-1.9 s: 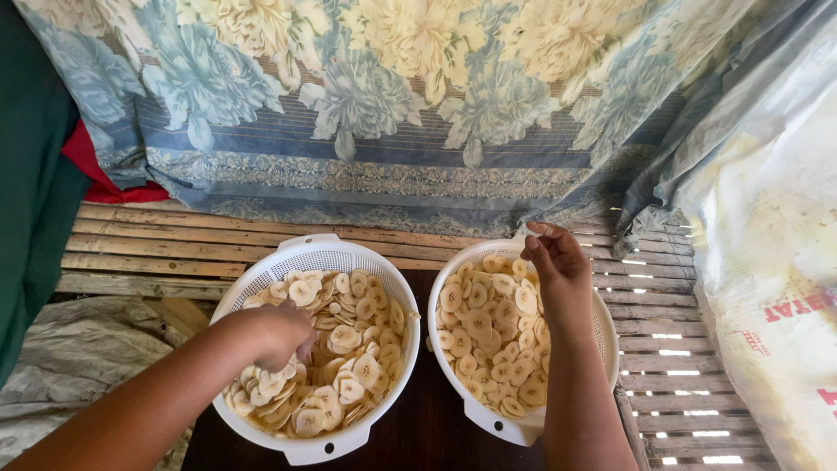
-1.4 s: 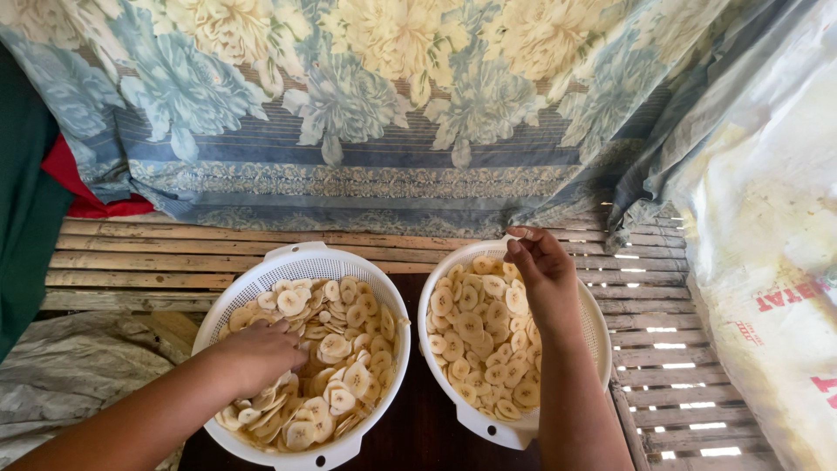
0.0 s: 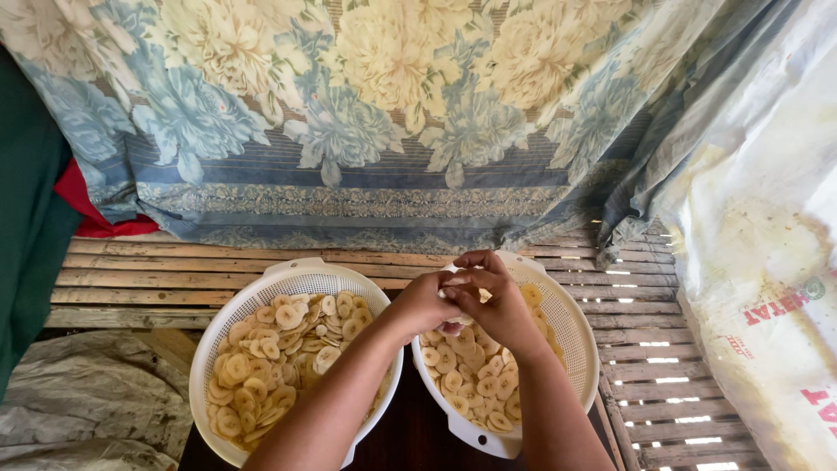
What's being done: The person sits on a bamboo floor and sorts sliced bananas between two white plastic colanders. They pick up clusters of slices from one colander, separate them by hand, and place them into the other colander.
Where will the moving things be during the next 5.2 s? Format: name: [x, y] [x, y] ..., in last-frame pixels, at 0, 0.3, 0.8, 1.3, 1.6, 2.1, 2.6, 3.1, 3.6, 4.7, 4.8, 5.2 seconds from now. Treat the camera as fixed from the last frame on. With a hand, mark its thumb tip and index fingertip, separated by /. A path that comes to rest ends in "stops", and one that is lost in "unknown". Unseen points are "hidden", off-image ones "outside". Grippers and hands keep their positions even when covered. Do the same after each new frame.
bunch of banana slices: [459, 300] [466, 281] [462, 280] [459, 282] [461, 286] [462, 285] [462, 288] [460, 282] [468, 281] [460, 278] stops
left hand: [467, 306]/[470, 285] [471, 291]/[472, 275] [467, 284]/[467, 273] [469, 288]/[469, 274] [471, 296]/[468, 280] [471, 297]/[468, 279] [475, 297]/[472, 278] [476, 293]/[470, 276] [482, 299]/[473, 280] [474, 292]/[463, 269] [471, 298]/[470, 269] [474, 297]/[470, 264]
right hand: [452, 294]/[445, 280] [491, 261]/[487, 262] [507, 258]/[496, 263] [484, 279]/[482, 269] [488, 280]/[488, 279] [483, 287]/[482, 281] [500, 279]/[496, 275] [499, 278]/[497, 288] [490, 280]/[490, 284] [467, 290]/[479, 276] [458, 292]/[478, 271] [464, 285]/[482, 269]

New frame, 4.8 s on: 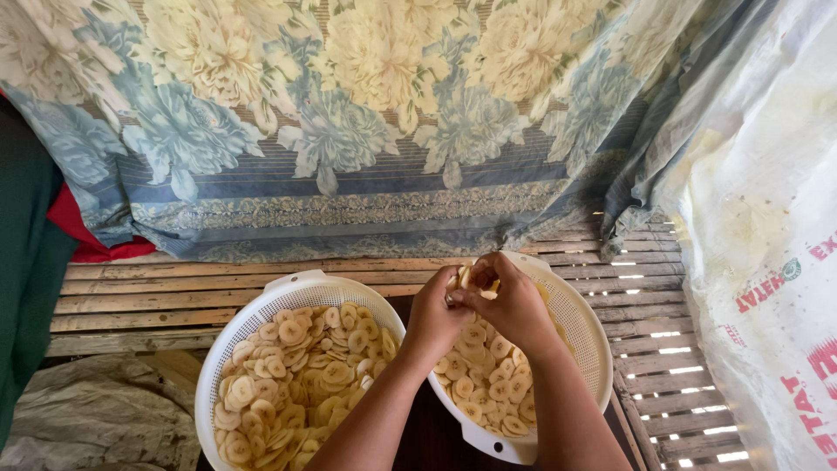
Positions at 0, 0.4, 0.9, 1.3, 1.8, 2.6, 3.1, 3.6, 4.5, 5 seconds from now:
left hand: [474, 302]/[471, 272] [476, 301]/[470, 268] [462, 290]/[463, 263] [457, 280]/[464, 270] [461, 286]/[465, 267] [443, 276]/[456, 259] [445, 276]/[457, 262] [467, 292]/[467, 263] stops
right hand: [460, 296]/[479, 274] [466, 289]/[483, 271] [513, 265]/[504, 272] [471, 294]/[474, 265] [495, 274]/[490, 260] [474, 301]/[469, 281] [498, 266]/[493, 273] [466, 288]/[475, 257] [471, 283]/[478, 256] [500, 266]/[494, 253]

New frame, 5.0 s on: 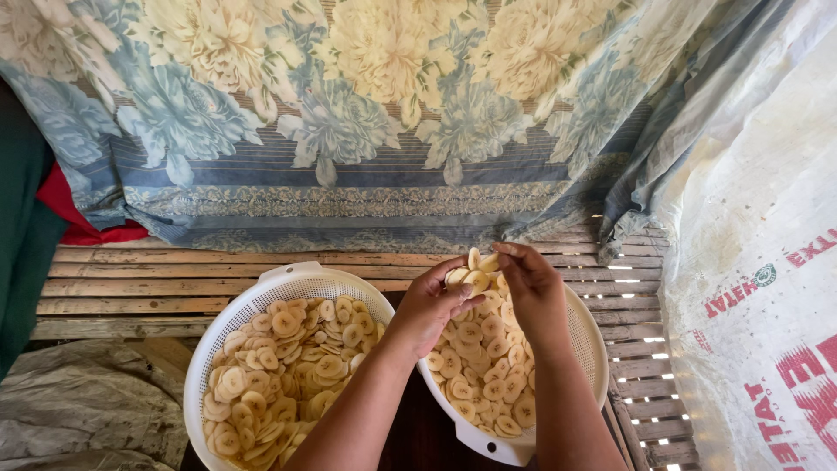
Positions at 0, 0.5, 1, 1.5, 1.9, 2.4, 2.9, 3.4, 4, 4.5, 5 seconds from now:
bunch of banana slices: [471, 273] [472, 284] [468, 278] [467, 271] [449, 262] [454, 267] [465, 283] [451, 263] [454, 261] [467, 261] [457, 259]
left hand: [471, 287]/[473, 259] [473, 291]/[482, 267] [476, 294]/[484, 256] [470, 284]/[477, 257] [448, 267]/[450, 251] [453, 268]/[456, 261] [449, 267]/[472, 268] [446, 281]/[451, 241] [455, 281]/[452, 236] [468, 288]/[471, 244] [444, 269]/[451, 237]
right hand: [502, 262]/[496, 250] [512, 262]/[505, 252] [485, 263]/[487, 267] [491, 262]/[489, 256] [510, 266]/[504, 264] [501, 268]/[496, 264] [502, 263]/[496, 261] [461, 287]/[460, 274] [479, 279]/[478, 277] [463, 280]/[474, 273] [500, 260]/[491, 266]

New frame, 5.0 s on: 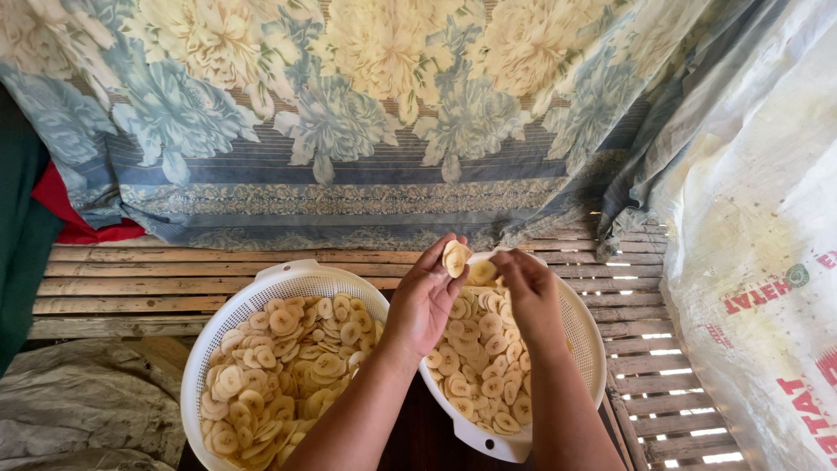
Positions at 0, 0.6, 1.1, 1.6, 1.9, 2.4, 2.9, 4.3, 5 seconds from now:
bunch of banana slices: [455, 258] [468, 260] [455, 258] [464, 263] [467, 264] [456, 265] [471, 263] hidden hidden
left hand: [442, 267]/[449, 236] [461, 274]/[469, 242] [443, 266]/[451, 235] [452, 272]/[459, 242] [456, 277]/[463, 246] [441, 270]/[446, 240] [444, 276]/[452, 235] [473, 278]/[471, 272] [331, 359]/[328, 351]
right hand: [498, 258]/[490, 265] [470, 269]/[478, 268] [488, 269]/[482, 262] [468, 287]/[474, 262] [468, 283]/[479, 252] [503, 280]/[491, 267] [470, 280]/[473, 263] [503, 271]/[502, 267] [521, 250]/[506, 260]

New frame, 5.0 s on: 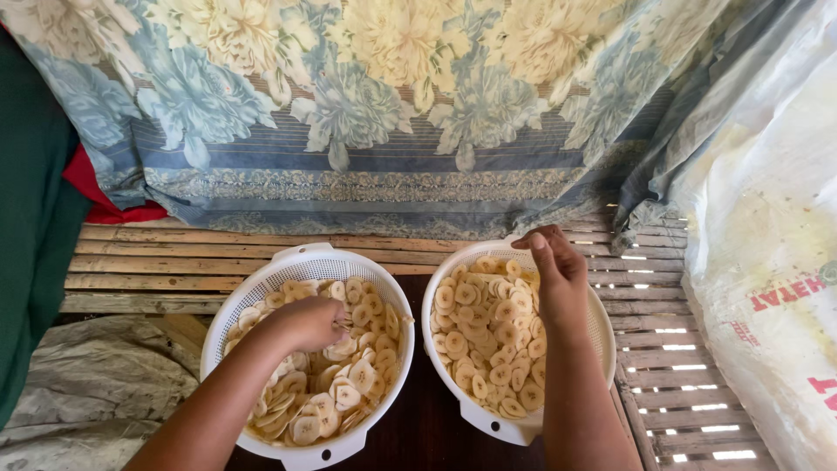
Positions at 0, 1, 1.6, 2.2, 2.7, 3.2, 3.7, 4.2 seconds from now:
bunch of banana slices: hidden hidden [324, 340] [328, 347] [318, 338] [404, 285] [459, 267] [452, 262]
left hand: [342, 338]/[339, 331] [315, 368]/[347, 320] [311, 372]/[339, 322] [317, 375]/[350, 330] [308, 359]/[344, 313] [393, 262]/[400, 251] [438, 257]/[452, 244] [436, 255]/[443, 237]
right hand: [533, 238]/[517, 248] [516, 243]/[507, 250] [514, 246]/[505, 251] [510, 246]/[504, 251] [509, 248]/[503, 253] [468, 273]/[465, 263] [469, 268]/[467, 257] [474, 278]/[476, 267]

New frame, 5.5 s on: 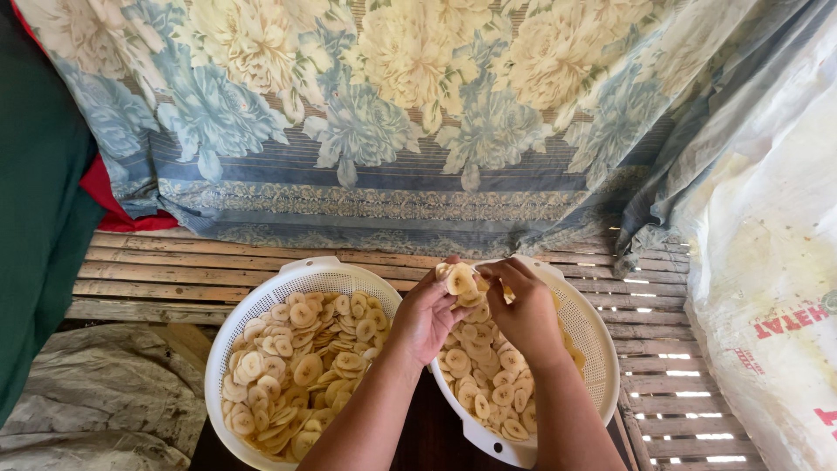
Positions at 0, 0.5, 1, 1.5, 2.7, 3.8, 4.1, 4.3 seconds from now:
left hand: [443, 278]/[457, 257] [443, 279]/[461, 260] [431, 266]/[454, 255] [445, 271]/[470, 263] [449, 279]/[462, 255] [439, 277]/[448, 256] [439, 275]/[449, 254] [448, 278]/[461, 253]
right hand: [492, 283]/[483, 267] [462, 295]/[464, 275] [481, 282]/[482, 288] [478, 281]/[471, 267] [469, 289]/[474, 266] [491, 282]/[484, 276] [479, 288]/[473, 272] [467, 298]/[468, 268]

